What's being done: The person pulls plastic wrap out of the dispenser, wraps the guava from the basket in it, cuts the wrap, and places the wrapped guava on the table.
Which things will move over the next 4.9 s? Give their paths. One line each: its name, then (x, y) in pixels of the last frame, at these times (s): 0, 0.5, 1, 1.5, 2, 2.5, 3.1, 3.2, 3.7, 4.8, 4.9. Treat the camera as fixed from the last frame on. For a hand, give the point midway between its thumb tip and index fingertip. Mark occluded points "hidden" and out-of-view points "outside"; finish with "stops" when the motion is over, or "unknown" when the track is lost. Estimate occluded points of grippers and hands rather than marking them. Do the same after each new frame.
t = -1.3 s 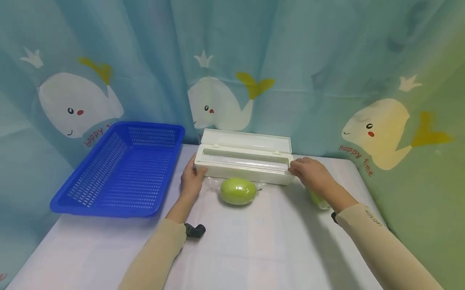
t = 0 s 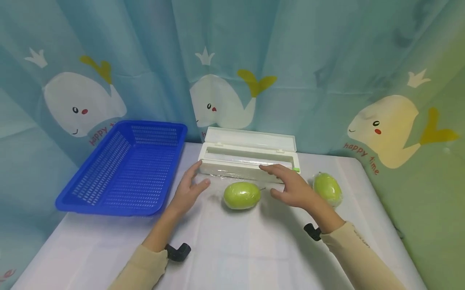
green guava: (242, 196) (245, 196) (245, 195) (244, 191) (241, 190) (239, 187) (239, 183) (239, 184) (241, 190) stops
clear plastic wrap sheet: (239, 188) (248, 189) (249, 190) (247, 189) (244, 189) (243, 184) (241, 181) (241, 182) (243, 190) stops
left hand: (207, 170) (253, 189) (251, 193) (247, 192) (250, 186) (245, 178) (243, 183) (243, 184) (249, 191) (246, 194) (246, 194)
right hand: (269, 177) (270, 178) (271, 182) (262, 189) (252, 197) (238, 216) (259, 193) (260, 181) (251, 184) (251, 189) (251, 190)

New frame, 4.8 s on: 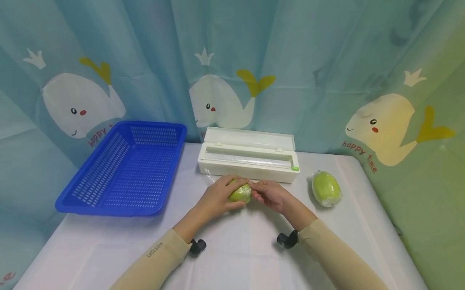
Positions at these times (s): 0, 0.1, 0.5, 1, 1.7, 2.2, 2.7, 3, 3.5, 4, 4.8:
green guava: (240, 192) (239, 192) (239, 193) (239, 195) (231, 196) (233, 194) (232, 196) (233, 196) (236, 196) (234, 196) (230, 194)
clear plastic wrap sheet: (240, 191) (241, 191) (241, 193) (240, 195) (230, 196) (232, 194) (231, 196) (233, 196) (236, 196) (234, 196) (230, 194)
left hand: (247, 193) (247, 193) (245, 190) (244, 190) (216, 187) (223, 195) (215, 184) (220, 175) (231, 179) (229, 179) (222, 177)
right hand: (251, 188) (251, 189) (252, 191) (244, 193) (235, 198) (235, 197) (235, 197) (234, 199) (234, 197) stops

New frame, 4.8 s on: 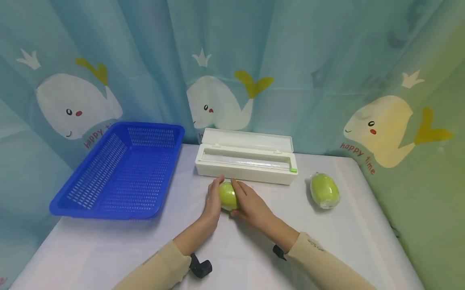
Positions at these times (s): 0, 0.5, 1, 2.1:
green guava: (228, 196) (239, 198) (238, 198) hidden
clear plastic wrap sheet: (228, 196) (239, 198) (238, 198) hidden
left hand: (220, 179) (234, 191) (236, 193) unknown
right hand: (231, 197) (243, 195) (241, 197) unknown

